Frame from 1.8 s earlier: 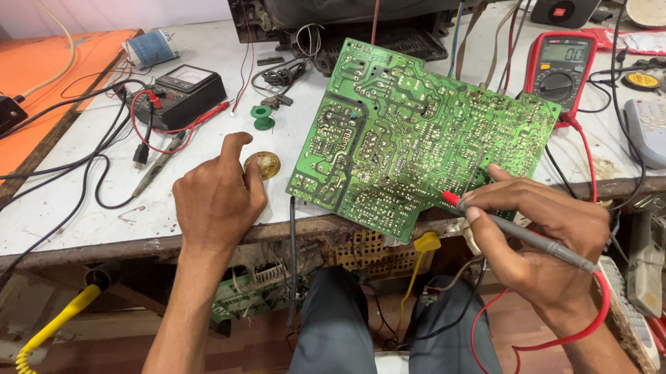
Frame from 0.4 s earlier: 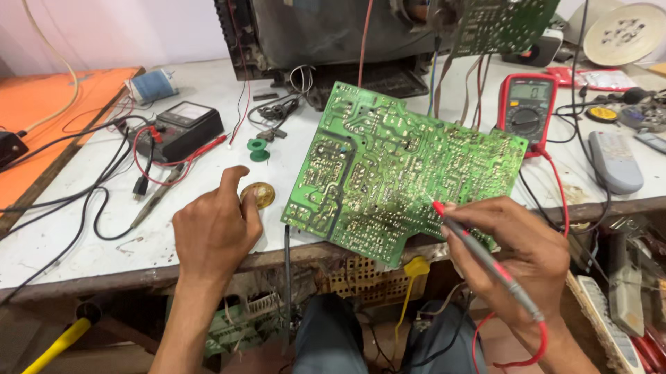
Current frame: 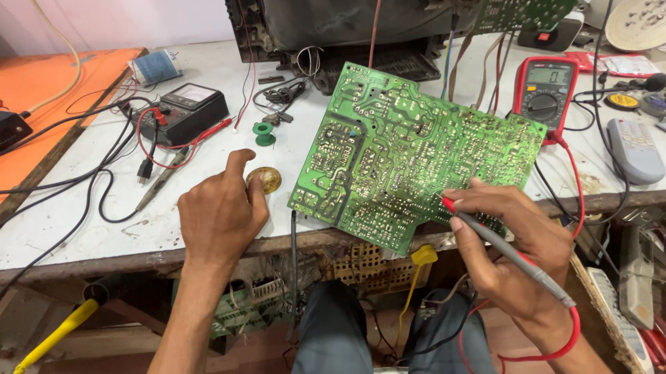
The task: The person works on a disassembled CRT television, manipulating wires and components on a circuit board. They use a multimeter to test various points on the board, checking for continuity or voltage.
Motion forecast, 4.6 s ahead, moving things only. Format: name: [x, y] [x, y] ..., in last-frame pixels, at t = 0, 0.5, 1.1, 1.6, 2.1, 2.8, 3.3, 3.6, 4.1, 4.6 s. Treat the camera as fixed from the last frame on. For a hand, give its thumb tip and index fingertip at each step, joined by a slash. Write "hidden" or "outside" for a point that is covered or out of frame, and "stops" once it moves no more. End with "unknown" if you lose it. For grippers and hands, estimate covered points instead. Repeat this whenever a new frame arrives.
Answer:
grey and red multimeter probe: [508, 250] [506, 251] [499, 251] [497, 253] [491, 260] [500, 253] [499, 254] [496, 250] [494, 251] [500, 254]

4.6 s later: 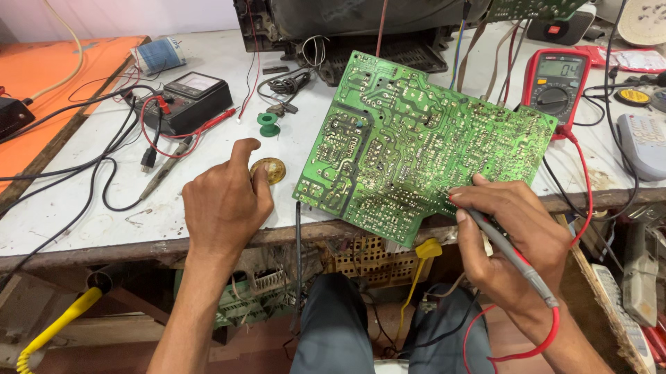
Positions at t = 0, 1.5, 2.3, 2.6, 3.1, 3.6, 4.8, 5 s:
grey and red multimeter probe: [505, 247] [486, 250] [475, 248] [474, 246] [471, 245] [467, 247] [461, 249] [462, 249]
right hand: [466, 210]/[460, 195] [446, 212]/[444, 198] [437, 209]/[435, 195] [437, 210]/[434, 196] [438, 206]/[433, 193] [433, 204]/[431, 192] stops

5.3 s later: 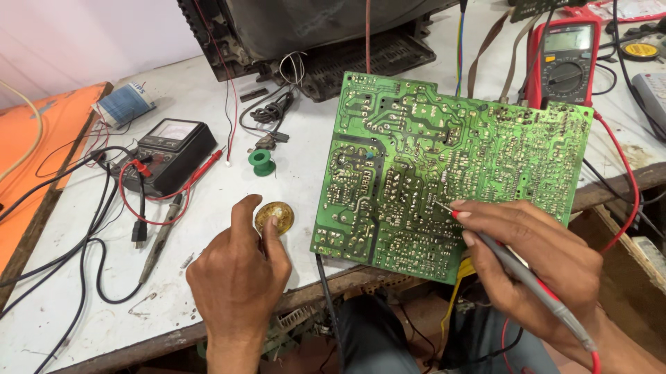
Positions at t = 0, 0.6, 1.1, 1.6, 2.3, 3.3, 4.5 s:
grey and red multimeter probe: [522, 274] [515, 266] [499, 272] [499, 279] [514, 267] [508, 278] [530, 268]
left hand: [267, 220]/[254, 201] [269, 221]/[255, 201] [256, 232]/[245, 212] [256, 229]/[244, 213] [269, 226]/[258, 206] [263, 228]/[249, 207] [273, 223]/[258, 202]
right hand: [471, 229]/[466, 214] [466, 231]/[464, 207] [457, 241]/[455, 218] [455, 242]/[449, 220] [466, 234]/[464, 211] [466, 243]/[460, 219] [474, 232]/[470, 212]

